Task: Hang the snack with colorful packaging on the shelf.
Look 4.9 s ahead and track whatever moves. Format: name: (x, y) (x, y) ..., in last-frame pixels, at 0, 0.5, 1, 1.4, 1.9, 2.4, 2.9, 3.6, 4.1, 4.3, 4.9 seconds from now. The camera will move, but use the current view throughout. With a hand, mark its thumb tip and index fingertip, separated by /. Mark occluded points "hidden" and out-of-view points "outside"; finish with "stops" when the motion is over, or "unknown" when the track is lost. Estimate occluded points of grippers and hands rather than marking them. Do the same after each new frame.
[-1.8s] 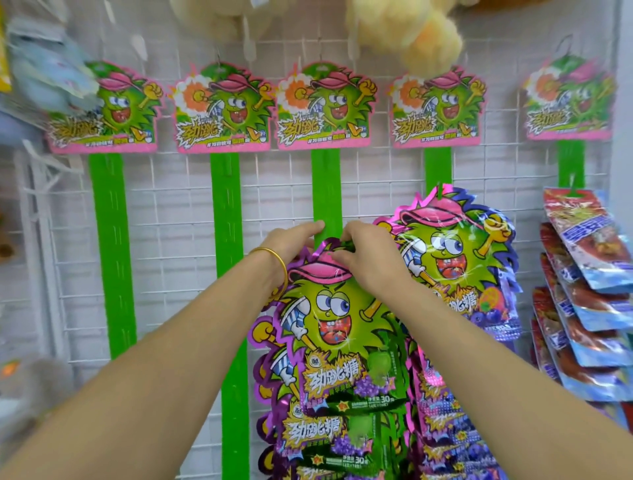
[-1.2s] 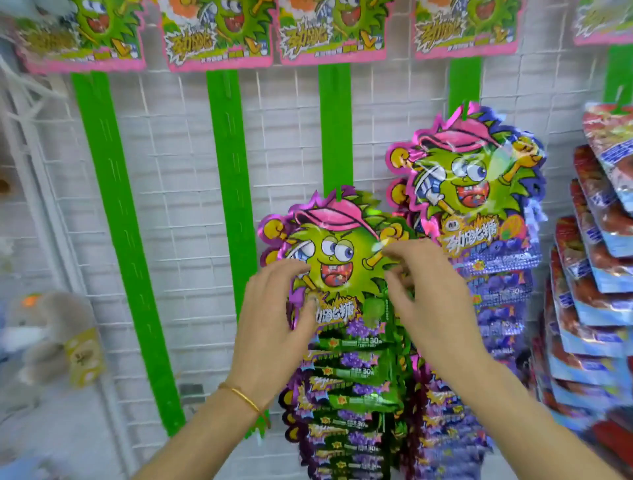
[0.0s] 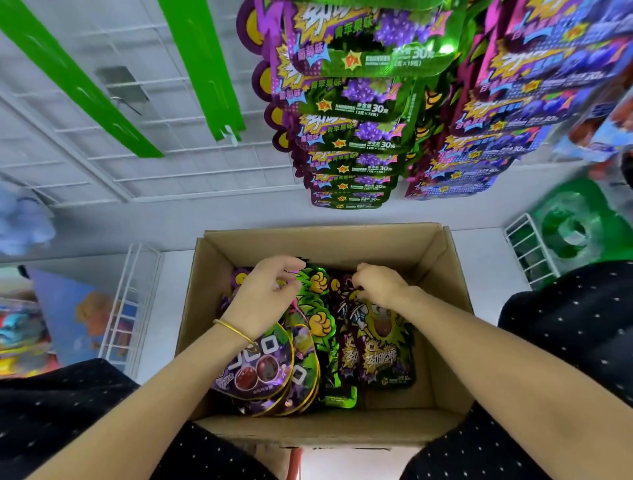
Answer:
green cartoon candy packet: (376, 336) (357, 323) (343, 205) hidden hidden hidden hidden hidden hidden hidden hidden
green cartoon candy packet: hidden (375, 357) (375, 357) (375, 357) (375, 357) (375, 357) (375, 357) (375, 357) (375, 357) (373, 351) (334, 342)
left hand: (296, 278)/(307, 263) (327, 276)/(329, 268) (267, 131)/(269, 127) unknown
right hand: (358, 291)/(359, 283) (340, 258)/(352, 266) (391, 95)/(382, 106) unknown

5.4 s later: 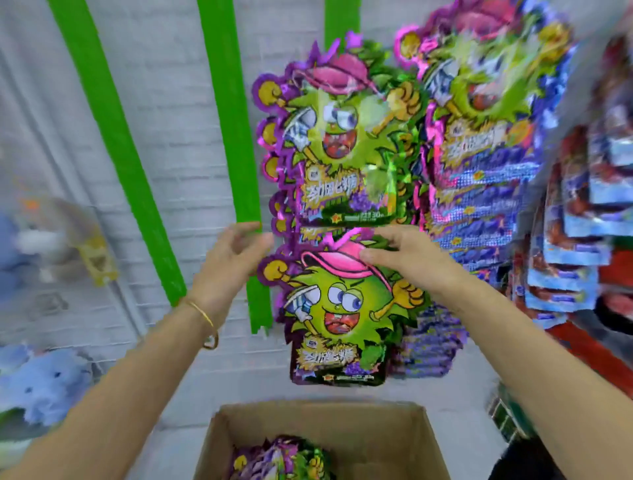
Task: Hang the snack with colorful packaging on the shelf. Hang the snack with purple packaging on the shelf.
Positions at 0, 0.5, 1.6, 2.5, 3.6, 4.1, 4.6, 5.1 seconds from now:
green cartoon candy packet: (341, 307) (362, 58) (343, 77) (266, 238) stops
purple grape gummy pouch: outside outside outside outside (274, 376) (252, 348) (250, 354) (255, 359)
left hand: (272, 235)/(268, 223) outside outside (200, 397)/(203, 373) (243, 296)/(241, 287) (250, 295)/(244, 301) (249, 295)/(244, 304) (247, 300)/(243, 304)
right hand: (353, 251)/(358, 248) outside/(409, 3) outside (313, 415)/(306, 404) (280, 348)/(290, 356) (265, 299)/(271, 319) (263, 305)/(276, 326) (264, 318)/(276, 339)

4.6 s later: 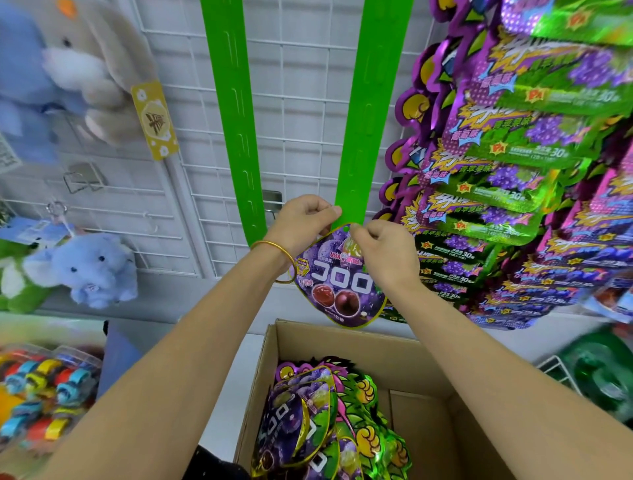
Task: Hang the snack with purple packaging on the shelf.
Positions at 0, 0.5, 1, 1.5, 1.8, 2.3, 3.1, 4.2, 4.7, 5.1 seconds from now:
violet and green grape gummy pouch: (287, 418) (287, 418) (287, 418) (284, 425) (335, 363) (364, 343) (372, 250) (363, 266) stops
purple grape gummy pouch: hidden hidden (303, 418) (303, 418) (303, 418) (303, 418) (303, 418) (303, 418) (296, 420) (362, 326)
left hand: (341, 205)/(338, 216) (337, 211)/(334, 216) (309, 263)/(311, 246) (302, 265)/(306, 259) (313, 316)/(296, 295) (340, 299)/(324, 309) (366, 170)/(355, 194) (308, 242)/(307, 224) (297, 269)/(299, 260) (322, 225)/(317, 209)
right hand: (354, 222)/(376, 249) (350, 238)/(369, 264) (324, 386)/(331, 384) (300, 414)/(312, 422) (360, 370)/(365, 369) (389, 358)/(399, 337) (376, 192)/(383, 213) (361, 329)/(362, 314) (314, 396)/(325, 405) (372, 295)/(371, 303)

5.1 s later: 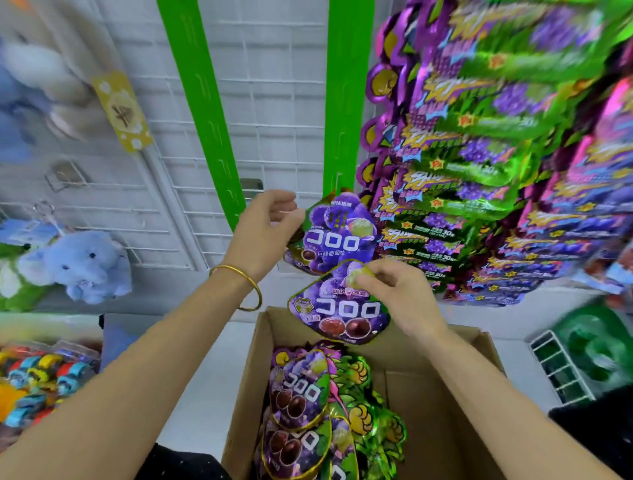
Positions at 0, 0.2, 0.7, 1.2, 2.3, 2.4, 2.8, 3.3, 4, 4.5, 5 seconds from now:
purple grape gummy pouch: (339, 305) (363, 236) (350, 186) (343, 187) (323, 228) stops
purple grape gummy pouch: (300, 391) (300, 391) (300, 391) (300, 391) (298, 388) (298, 388) (317, 348) (364, 207) (349, 149) (341, 163) (335, 188)
purple grape gummy pouch: (297, 447) (297, 447) (297, 447) (297, 447) (297, 447) (297, 447) (297, 447) hidden hidden hidden (294, 432)
left hand: (299, 208)/(295, 193) (330, 142)/(327, 144) (348, 105)/(339, 133) (340, 106)/(333, 133) (300, 273)/(300, 265) (302, 268)/(302, 260) (285, 259)/(289, 248) (330, 89)/(334, 100) (346, 42)/(340, 73) (310, 125)/(307, 121) (282, 260)/(286, 265)
right hand: (353, 276)/(353, 283) (376, 200)/(371, 215) (357, 129)/(367, 164) (360, 133)/(369, 170) (318, 371)/(333, 365) (311, 367)/(330, 367) (341, 339)/(341, 338) (381, 160)/(383, 170) (370, 87)/(375, 121) (368, 149)/(382, 130) (320, 395)/(331, 397)

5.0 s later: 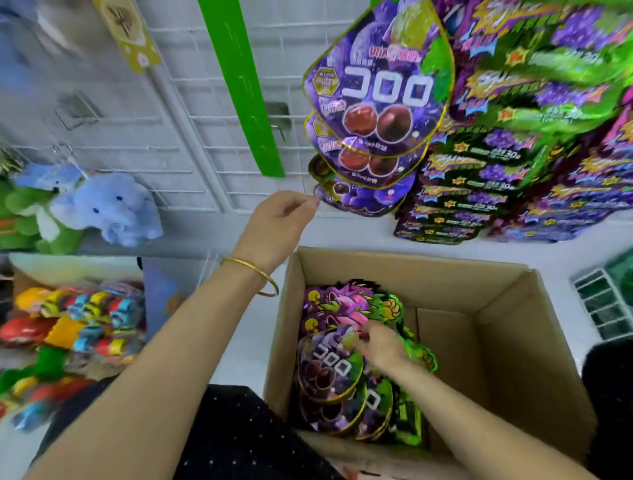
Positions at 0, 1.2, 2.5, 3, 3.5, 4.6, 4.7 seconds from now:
purple grape gummy pouch: (330, 364) (417, 182) (384, 21) (374, 77) stops
purple grape gummy pouch: (331, 414) (331, 414) (331, 414) (331, 414) (325, 387) hidden hidden
left hand: (316, 195)/(320, 202) (368, 56)/(363, 42) outside (328, 227)/(335, 217) (342, 225)/(346, 219) outside outside
right hand: (353, 332)/(364, 333) (437, 118)/(432, 141) outside (373, 302)/(366, 287) (335, 358)/(351, 368) outside outside

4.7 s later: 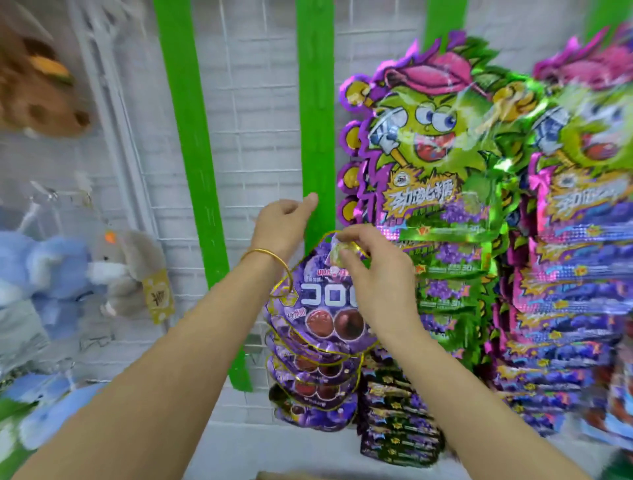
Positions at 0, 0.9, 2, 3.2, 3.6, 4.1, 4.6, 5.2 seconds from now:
purple grape gummy pouch: (324, 295) (311, 283) hidden (313, 302) stops
purple grape gummy pouch: hidden hidden outside (339, 401) (329, 237) (313, 213) (312, 235) hidden
left hand: (317, 191)/(314, 213) (311, 194)/(308, 223) (287, 447)/(299, 438) (299, 312)/(299, 299) (311, 146)/(310, 163) (316, 146)/(305, 176) (308, 193)/(311, 209) outside/(287, 473)
right hand: (339, 249)/(335, 236) (329, 240)/(325, 220) outside (347, 356)/(349, 345) (340, 213)/(331, 189) (332, 184)/(326, 157) (343, 218)/(325, 180) outside

